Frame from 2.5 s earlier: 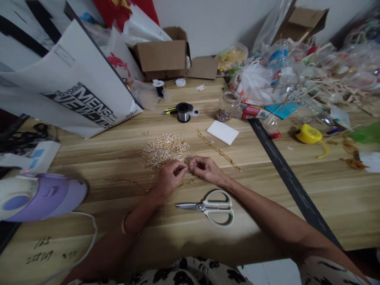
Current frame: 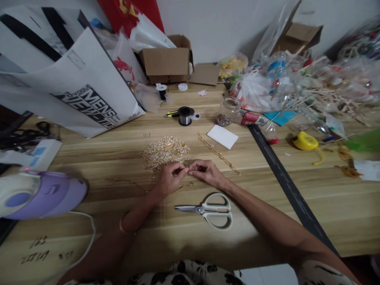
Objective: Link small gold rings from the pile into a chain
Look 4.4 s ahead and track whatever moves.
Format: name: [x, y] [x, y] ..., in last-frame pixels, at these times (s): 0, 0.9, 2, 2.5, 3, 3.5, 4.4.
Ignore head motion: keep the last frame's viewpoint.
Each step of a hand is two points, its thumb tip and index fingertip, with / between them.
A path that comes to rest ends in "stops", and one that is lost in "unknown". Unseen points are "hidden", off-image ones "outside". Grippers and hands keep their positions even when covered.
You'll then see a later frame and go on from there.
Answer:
left hand: [188, 170]/[185, 175] [186, 168]/[185, 174] [188, 170]/[187, 174] [175, 161]/[177, 161] [172, 163]/[179, 161] [171, 161]/[175, 161] [172, 160]/[175, 161]

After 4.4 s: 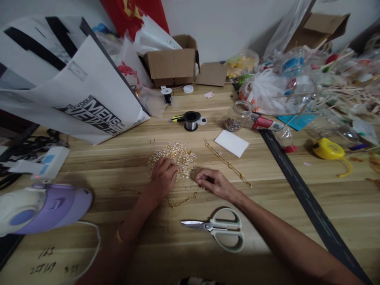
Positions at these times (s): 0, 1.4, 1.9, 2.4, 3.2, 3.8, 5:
left hand: [178, 170]/[180, 171] [178, 168]/[179, 170] [177, 169]/[178, 172] [179, 167]/[180, 169] [177, 164]/[179, 163] [175, 163]/[179, 161] [173, 163]/[180, 161]

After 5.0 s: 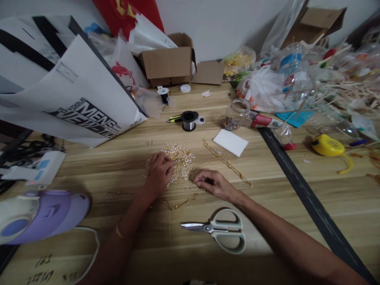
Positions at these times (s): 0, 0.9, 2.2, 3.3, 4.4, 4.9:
left hand: [172, 165]/[178, 162] [169, 166]/[179, 162] [178, 170]/[181, 171] [174, 170]/[177, 171] [174, 167]/[177, 168] [179, 174]/[181, 176]

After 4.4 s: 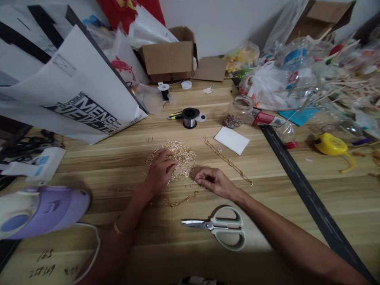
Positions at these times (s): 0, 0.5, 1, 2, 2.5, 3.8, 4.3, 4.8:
left hand: [175, 164]/[178, 165] [180, 171]/[182, 173] [182, 172]/[186, 172] [175, 164]/[178, 165] [181, 163]/[184, 165] [188, 161]/[188, 164] [189, 161]/[191, 163] [195, 158]/[196, 160]

